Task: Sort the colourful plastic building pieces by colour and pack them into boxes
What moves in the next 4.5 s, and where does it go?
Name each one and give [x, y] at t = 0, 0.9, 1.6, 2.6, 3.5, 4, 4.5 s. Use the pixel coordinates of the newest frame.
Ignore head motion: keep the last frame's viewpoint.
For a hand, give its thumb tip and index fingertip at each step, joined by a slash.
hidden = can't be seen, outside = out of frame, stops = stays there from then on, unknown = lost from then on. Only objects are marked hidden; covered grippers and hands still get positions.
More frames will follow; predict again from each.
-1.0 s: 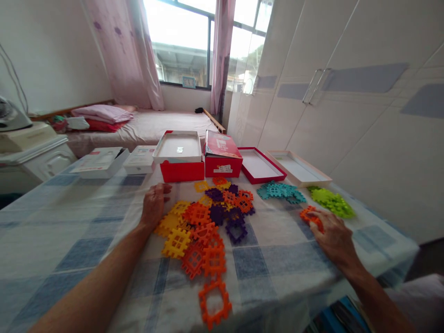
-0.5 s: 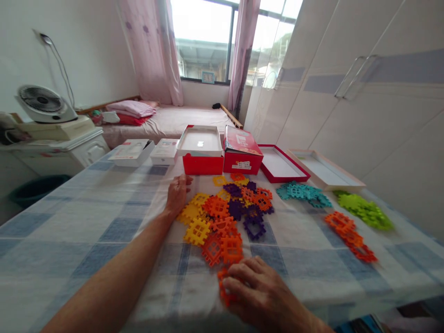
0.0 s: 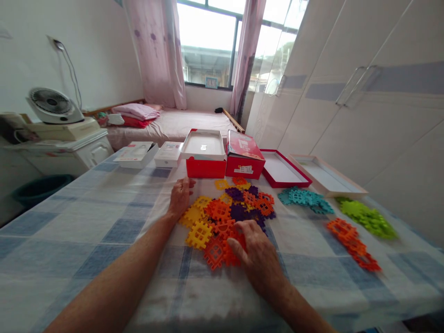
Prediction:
orange ring piece: [237, 237] [246, 228] [340, 233] hidden hidden hidden hidden
orange grid piece: [232, 253] [240, 250] [343, 249] hidden hidden hidden hidden
orange lattice piece: [216, 253] [216, 253] [216, 253] [215, 251] [216, 258] [216, 215] [214, 213]
orange square piece: [218, 210] [218, 210] [218, 210] [218, 210] [218, 210] [218, 210] [212, 218]
right hand: [231, 239]/[233, 231] [240, 233]/[252, 223] [339, 231]/[354, 224] [211, 262]/[220, 232] [227, 262]/[220, 245] [221, 217]/[215, 204] [218, 223]/[215, 202]

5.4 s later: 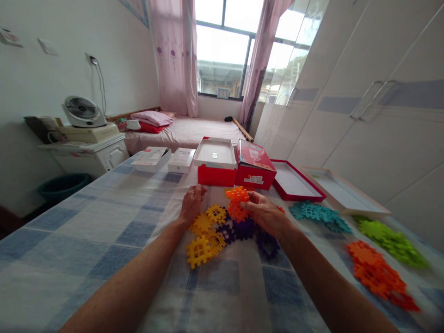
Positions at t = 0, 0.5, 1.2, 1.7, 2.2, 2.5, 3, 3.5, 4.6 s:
orange lattice piece: [238, 199] [267, 195] [345, 252] [344, 249] hidden hidden hidden hidden hidden
orange square piece: [237, 207] [266, 201] [351, 262] hidden hidden hidden hidden hidden hidden
orange cutout piece: [275, 216] [275, 216] [275, 216] [275, 216] [275, 216] [275, 215] [277, 208] [257, 209] [331, 252]
pile of orange pieces: [378, 273] [378, 273] [378, 273] [394, 269] stops
right hand: [243, 203]/[242, 196] [274, 194]/[274, 186] [351, 251]/[342, 236] [339, 255]/[330, 242] [290, 228]/[288, 210] [274, 224]/[273, 205] [277, 209]/[276, 210] [257, 215]/[255, 210] [349, 242]/[343, 231]

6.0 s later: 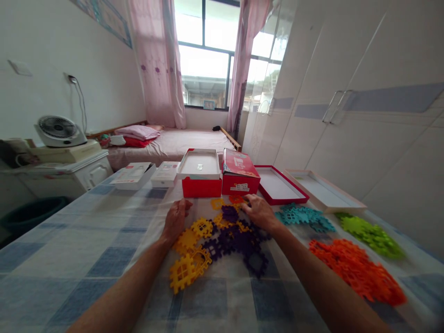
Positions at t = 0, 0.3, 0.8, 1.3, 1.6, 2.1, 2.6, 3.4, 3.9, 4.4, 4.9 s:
orange frame piece: [237, 200] [236, 199] [317, 229] hidden hidden hidden hidden hidden hidden hidden hidden
purple square piece: [230, 213] [230, 213] [230, 213] [230, 213] [230, 213] [230, 214] [231, 216] [251, 213] stops
yellow lattice piece: [202, 228] [202, 228] [202, 228] [202, 228] [202, 228] [202, 228] [206, 229] [202, 215] [216, 206] stops
yellow grid piece: hidden hidden hidden hidden hidden hidden hidden [240, 232] [240, 232] [238, 233] [247, 225]
yellow ring piece: hidden hidden hidden hidden hidden hidden hidden [187, 242] [187, 242] [194, 234] [194, 232]
left hand: [184, 198]/[192, 205] [185, 199]/[192, 205] [184, 199]/[192, 206] [184, 199]/[192, 206] [184, 199]/[192, 205] [186, 199]/[193, 205] [208, 215]/[206, 216] [198, 218]/[199, 221] [201, 226]/[197, 216] [192, 241]/[194, 230] [193, 239]/[191, 229]
right hand: [242, 203]/[243, 200] [231, 199]/[238, 200] [312, 233]/[315, 225] [273, 236]/[269, 227] [244, 207]/[242, 200] [242, 210]/[240, 206] [232, 215]/[229, 208] [254, 219]/[249, 221] [251, 221]/[248, 219] [240, 237]/[239, 226] [251, 219]/[252, 220]

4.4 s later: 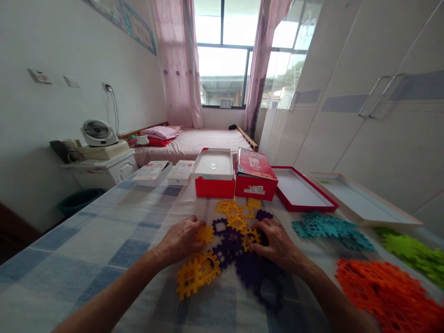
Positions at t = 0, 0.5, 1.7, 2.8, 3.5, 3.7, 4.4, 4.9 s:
yellow grid piece: [250, 240] [261, 232] [253, 208] [246, 209] [237, 211] hidden hidden hidden
yellow frame piece: hidden hidden [259, 246] [259, 246] [258, 245] [261, 248] [237, 222] [236, 216]
yellow ring piece: [204, 235] [204, 233] [206, 241] [207, 239] [209, 237] [210, 237] [217, 231] [213, 200]
left hand: [202, 242]/[205, 231] [203, 240]/[202, 230] [200, 243]/[205, 221] [200, 258]/[205, 233] [207, 254]/[209, 226] [212, 254]/[209, 227] [209, 243]/[219, 235] [210, 205]/[212, 198]
right hand: [253, 244]/[252, 232] [266, 226]/[267, 227] [261, 215]/[262, 213] [254, 207]/[252, 204] [264, 252]/[259, 237] [265, 242]/[261, 240] [233, 229]/[241, 223] [240, 215]/[241, 215]

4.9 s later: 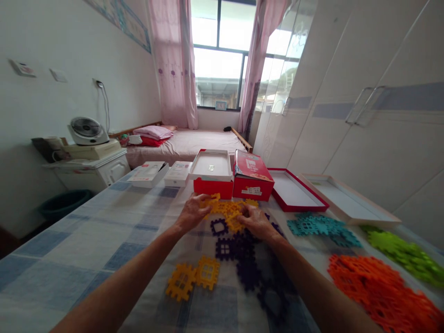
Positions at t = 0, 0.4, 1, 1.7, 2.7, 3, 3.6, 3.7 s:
yellow ring piece: [212, 201] [214, 207] [202, 212] [202, 212] hidden hidden hidden hidden
pair of yellow pieces: [193, 277] [193, 277] [193, 277] [208, 268] [205, 226] stops
pile of purple pieces: [255, 263] [255, 263] [255, 263] [258, 269] [266, 267] [284, 288] [285, 287] [279, 271]
left hand: [210, 206]/[211, 199] [208, 222]/[213, 221] [213, 228]/[215, 229] [202, 279]/[209, 261] [232, 257]/[238, 244] [251, 260]/[259, 252] outside/[278, 263] [283, 308]/[266, 246]
right hand: [239, 216]/[240, 215] [238, 217]/[236, 217] [231, 222]/[231, 217] [237, 226]/[234, 224] [266, 233]/[262, 231] [277, 240]/[271, 239] outside/[298, 283] outside/[300, 273]

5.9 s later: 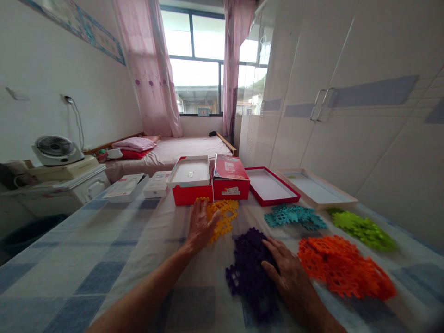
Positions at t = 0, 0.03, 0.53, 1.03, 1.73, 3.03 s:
pile of purple pieces: [253, 271] [253, 271] [253, 271] [253, 271] [253, 271] [262, 274]
pile of orange pieces: [344, 266] [344, 266] [344, 266] [344, 266] [344, 266] [333, 264]
left hand: [217, 215]/[208, 200] [220, 219]/[209, 201] [224, 222]/[219, 203] [156, 226]/[154, 220] [233, 225]/[237, 221] [247, 248]/[251, 236]
right hand: [263, 261]/[262, 242] [263, 261]/[262, 242] [264, 261]/[263, 242] [263, 262]/[262, 243] [263, 262]/[262, 243] [347, 249]/[339, 241]

